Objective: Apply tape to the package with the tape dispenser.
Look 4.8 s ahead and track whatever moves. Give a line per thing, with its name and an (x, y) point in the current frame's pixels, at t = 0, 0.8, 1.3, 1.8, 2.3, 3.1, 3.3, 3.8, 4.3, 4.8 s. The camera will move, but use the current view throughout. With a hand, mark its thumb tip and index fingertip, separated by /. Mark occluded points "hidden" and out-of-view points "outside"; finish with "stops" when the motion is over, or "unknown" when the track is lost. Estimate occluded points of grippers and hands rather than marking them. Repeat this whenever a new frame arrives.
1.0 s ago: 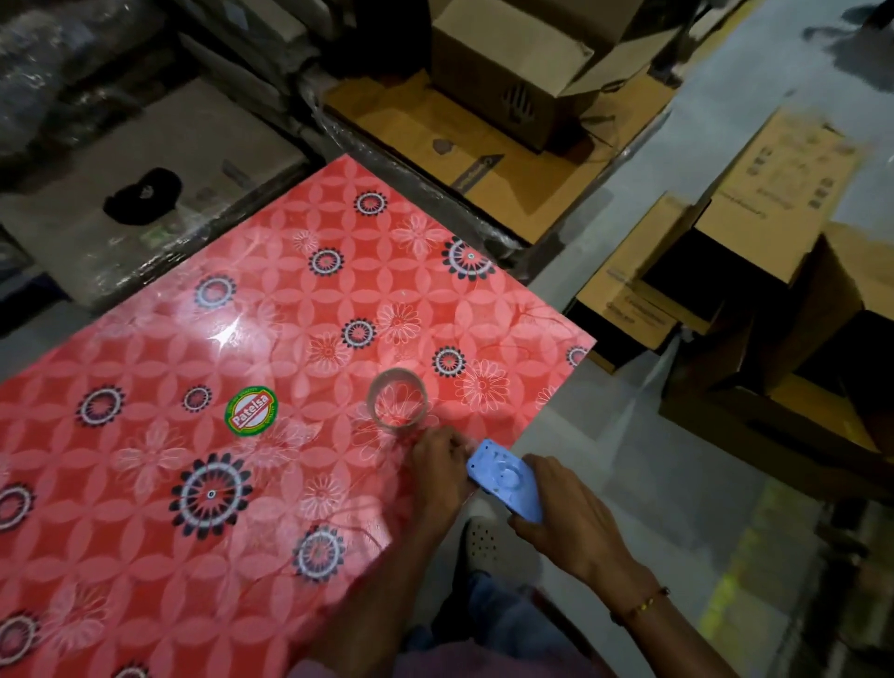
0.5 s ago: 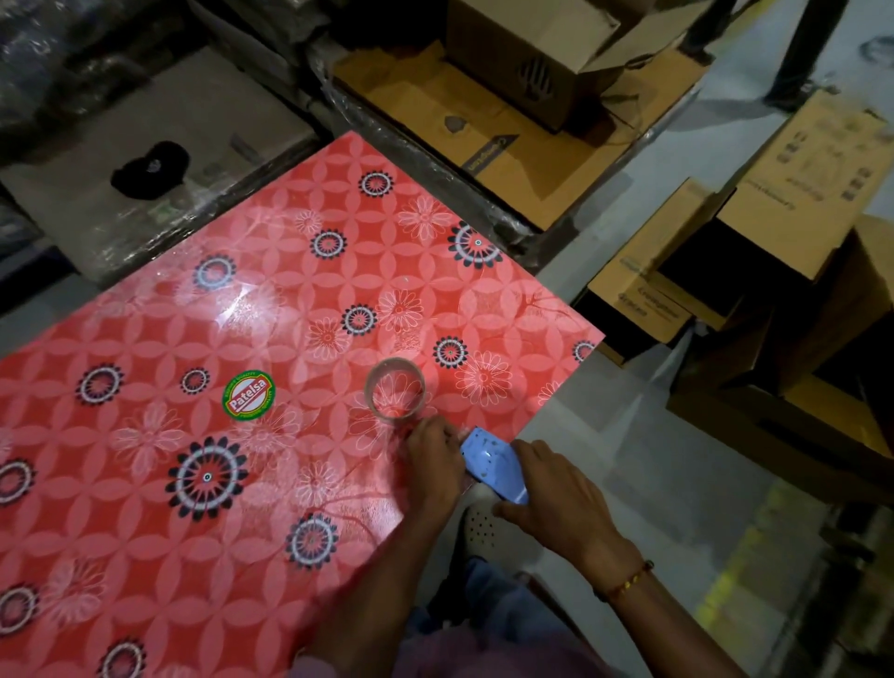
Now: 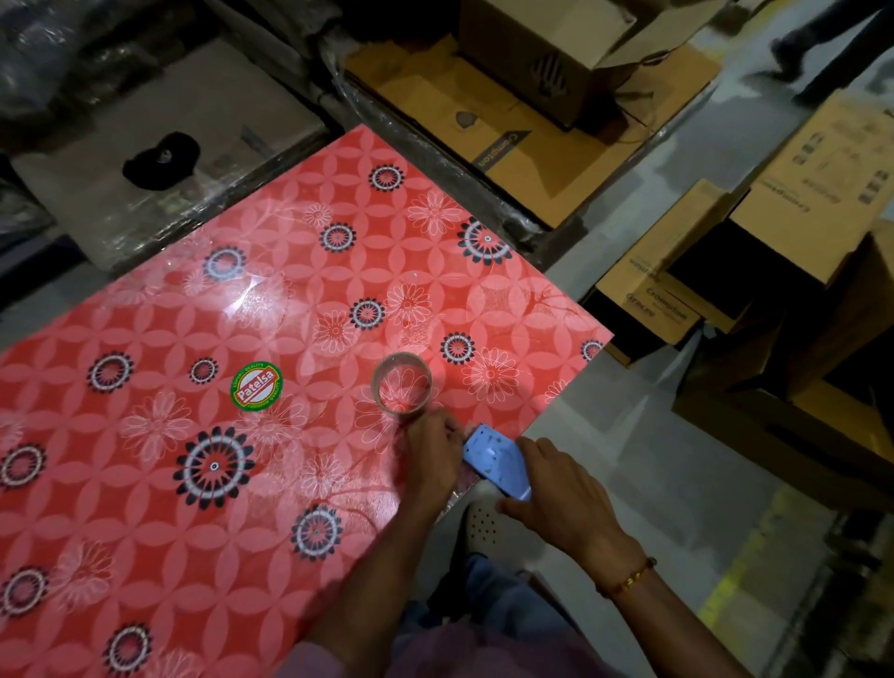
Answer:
blue tape dispenser with clear tape roll: (497, 461) (501, 464) (505, 471) (520, 477) (518, 477) (532, 491) stops
left hand: (457, 432)/(460, 435) (471, 429)/(459, 438) (449, 435)/(453, 439) (455, 434)/(450, 442) (472, 437)/(450, 445) (473, 435)/(454, 444) (474, 435)/(454, 443) (474, 443)/(449, 417) (492, 441)/(453, 394) (484, 435)/(458, 388)
right hand: (490, 497)/(510, 441) (500, 503)/(518, 439) (503, 513)/(522, 448) (518, 522)/(534, 452) (515, 522)/(534, 453) (527, 537)/(545, 476) (530, 540)/(544, 480) stops

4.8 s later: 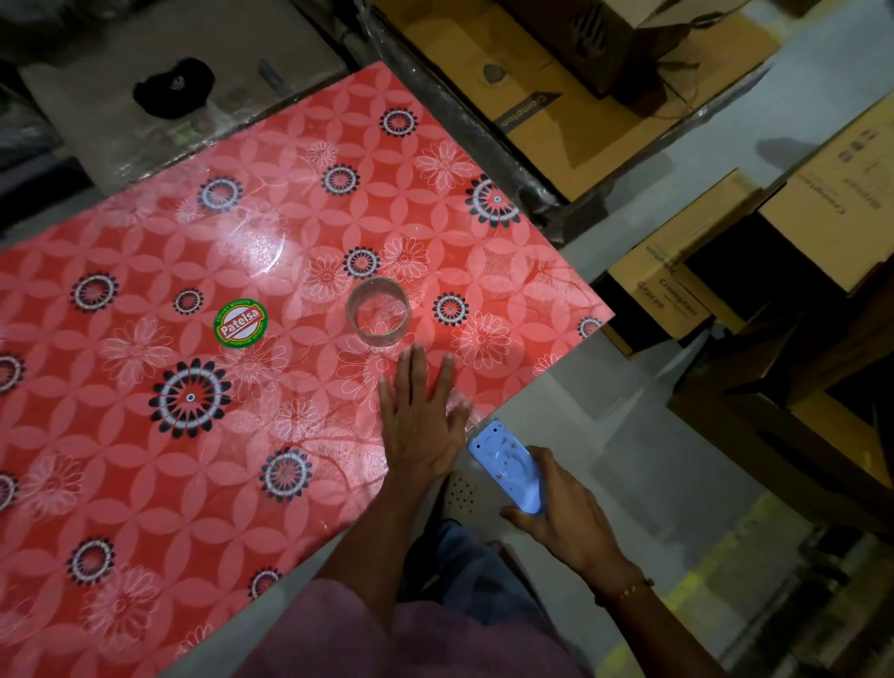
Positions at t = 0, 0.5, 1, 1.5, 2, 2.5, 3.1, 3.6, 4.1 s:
blue tape dispenser with clear tape roll: (507, 466) (509, 464) (506, 463) (503, 461) (504, 463) (526, 527) (561, 489) (475, 441) (333, 447)
left hand: (465, 399)/(445, 349) (467, 404)/(444, 351) (446, 410)/(441, 362) (470, 407)/(443, 354) (470, 406)/(444, 353) (479, 441)/(441, 358) (445, 418)/(442, 359) (407, 426)/(397, 372) (252, 446)/(253, 423)
right hand: (501, 510)/(525, 454) (501, 508)/(523, 452) (504, 505)/(521, 452) (501, 506)/(519, 456) (491, 509)/(521, 465) (515, 548)/(542, 520) (563, 483)/(553, 453) (477, 434)/(463, 424) (318, 423)/(319, 430)

